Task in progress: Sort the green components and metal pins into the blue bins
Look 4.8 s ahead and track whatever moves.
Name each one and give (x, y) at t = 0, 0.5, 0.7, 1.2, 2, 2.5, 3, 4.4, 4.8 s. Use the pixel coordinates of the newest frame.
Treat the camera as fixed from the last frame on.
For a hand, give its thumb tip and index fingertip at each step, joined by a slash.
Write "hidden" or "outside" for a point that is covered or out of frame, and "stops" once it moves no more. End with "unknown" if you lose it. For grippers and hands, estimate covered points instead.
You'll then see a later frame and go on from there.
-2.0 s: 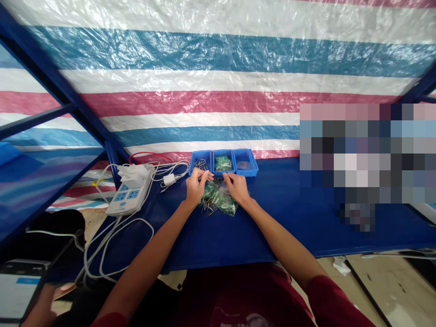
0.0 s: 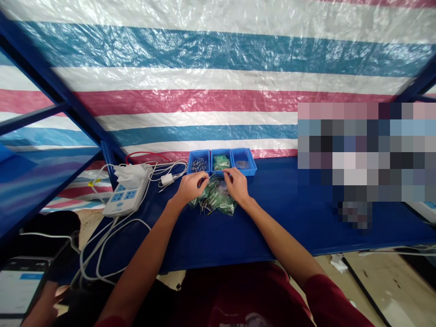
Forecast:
left hand: (207, 180)/(208, 180) (210, 181)/(213, 183) (210, 179)/(212, 181) (211, 176)/(210, 182) (210, 176)/(209, 178) (211, 177)/(216, 176) (212, 177)/(214, 173) (212, 176)/(214, 177) (217, 180)/(215, 175)
right hand: (226, 173)/(221, 172) (218, 178)/(214, 180) (219, 178)/(217, 180) (217, 178)/(217, 182) (226, 174)/(221, 177) (229, 175)/(221, 176) (219, 177)/(216, 179) (221, 176)/(218, 176) (221, 175)/(220, 180)

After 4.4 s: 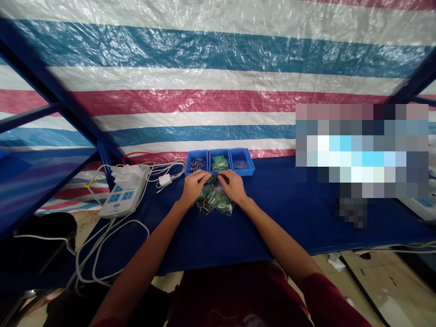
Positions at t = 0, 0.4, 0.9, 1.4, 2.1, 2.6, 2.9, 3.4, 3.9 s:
small clear bag with green components: hidden (211, 176) (212, 176) (211, 173) (213, 176) (223, 172) (226, 170) (225, 166) hidden
left hand: (210, 176)/(212, 178) (215, 180)/(213, 176) (216, 180)/(213, 167) (211, 175)/(210, 168) (214, 179)/(210, 168) (198, 168)/(200, 166) (205, 173)/(208, 173) (203, 173)/(206, 173) (204, 184)/(205, 181)
right hand: (219, 176)/(216, 176) (219, 176)/(218, 181) (218, 176)/(218, 180) (220, 178)/(213, 175) (218, 177)/(215, 170) (227, 171)/(227, 169) (229, 175)/(226, 167) (227, 164)/(227, 164) (225, 174)/(222, 175)

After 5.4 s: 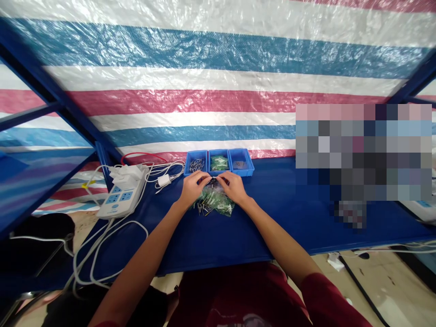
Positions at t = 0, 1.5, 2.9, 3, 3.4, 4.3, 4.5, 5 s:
left hand: (211, 178)/(210, 180) (212, 178)/(210, 163) (196, 170)/(200, 171) (197, 179)/(200, 181) (197, 183)/(199, 187) (195, 187)/(200, 187) (196, 188)/(201, 186) (199, 185)/(203, 184)

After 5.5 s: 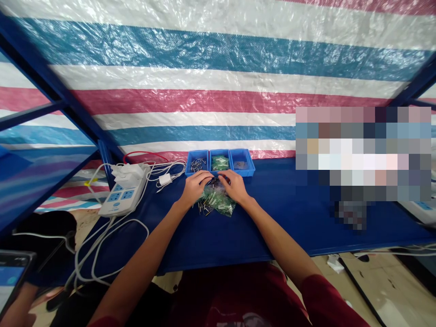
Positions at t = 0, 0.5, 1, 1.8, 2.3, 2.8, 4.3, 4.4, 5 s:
left hand: (210, 177)/(213, 178) (212, 178)/(213, 178) (210, 176)/(210, 182) (209, 175)/(209, 175) (212, 178)/(215, 176) (211, 177)/(211, 178) (214, 190)/(214, 187) (215, 187)/(216, 182) (213, 177)/(212, 173)
right hand: (219, 177)/(216, 176) (216, 180)/(215, 181) (217, 179)/(215, 180) (223, 172)/(224, 183) (221, 175)/(218, 177) (217, 178)/(216, 184) (224, 184)/(220, 186) (224, 180)/(221, 183) (223, 179)/(213, 176)

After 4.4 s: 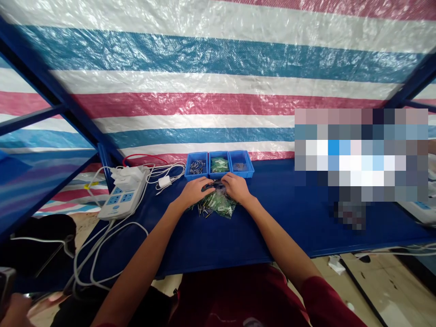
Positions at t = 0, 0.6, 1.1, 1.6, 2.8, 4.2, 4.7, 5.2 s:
left hand: (215, 189)/(215, 184) (213, 179)/(211, 175) (215, 181)/(213, 179) (213, 183)/(213, 183) (201, 169)/(200, 164) (214, 175)/(209, 171) (212, 192)/(207, 189) (212, 190)/(209, 190)
right hand: (223, 182)/(220, 184) (223, 181)/(213, 178) (219, 179)/(217, 180) (221, 180)/(214, 176) (225, 176)/(221, 176) (223, 173)/(220, 175) (225, 178)/(222, 180) (214, 186)/(214, 188)

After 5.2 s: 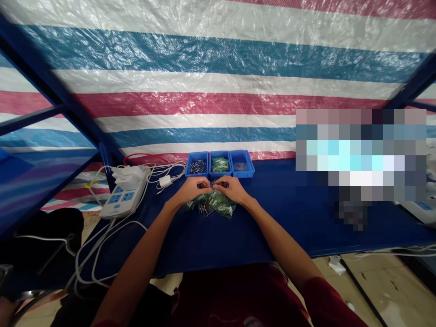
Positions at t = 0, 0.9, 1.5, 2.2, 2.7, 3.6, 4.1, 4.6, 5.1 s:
small clear plastic bag: hidden hidden hidden (214, 177) (216, 177) (214, 177) (232, 162) (240, 164) (240, 164)
left hand: (213, 190)/(209, 190) (216, 182)/(216, 182) (211, 179)/(213, 176) (213, 178)/(208, 172) (214, 179)/(213, 181) (212, 176)/(207, 170) (208, 172)/(209, 176) (213, 181)/(214, 182) (213, 182)/(215, 181)
right hand: (215, 185)/(214, 187) (227, 185)/(232, 185) (227, 177)/(223, 178) (219, 180)/(214, 177) (222, 178)/(217, 173) (220, 181)/(214, 173) (233, 165)/(233, 167) (226, 183)/(225, 183) (228, 180)/(227, 180)

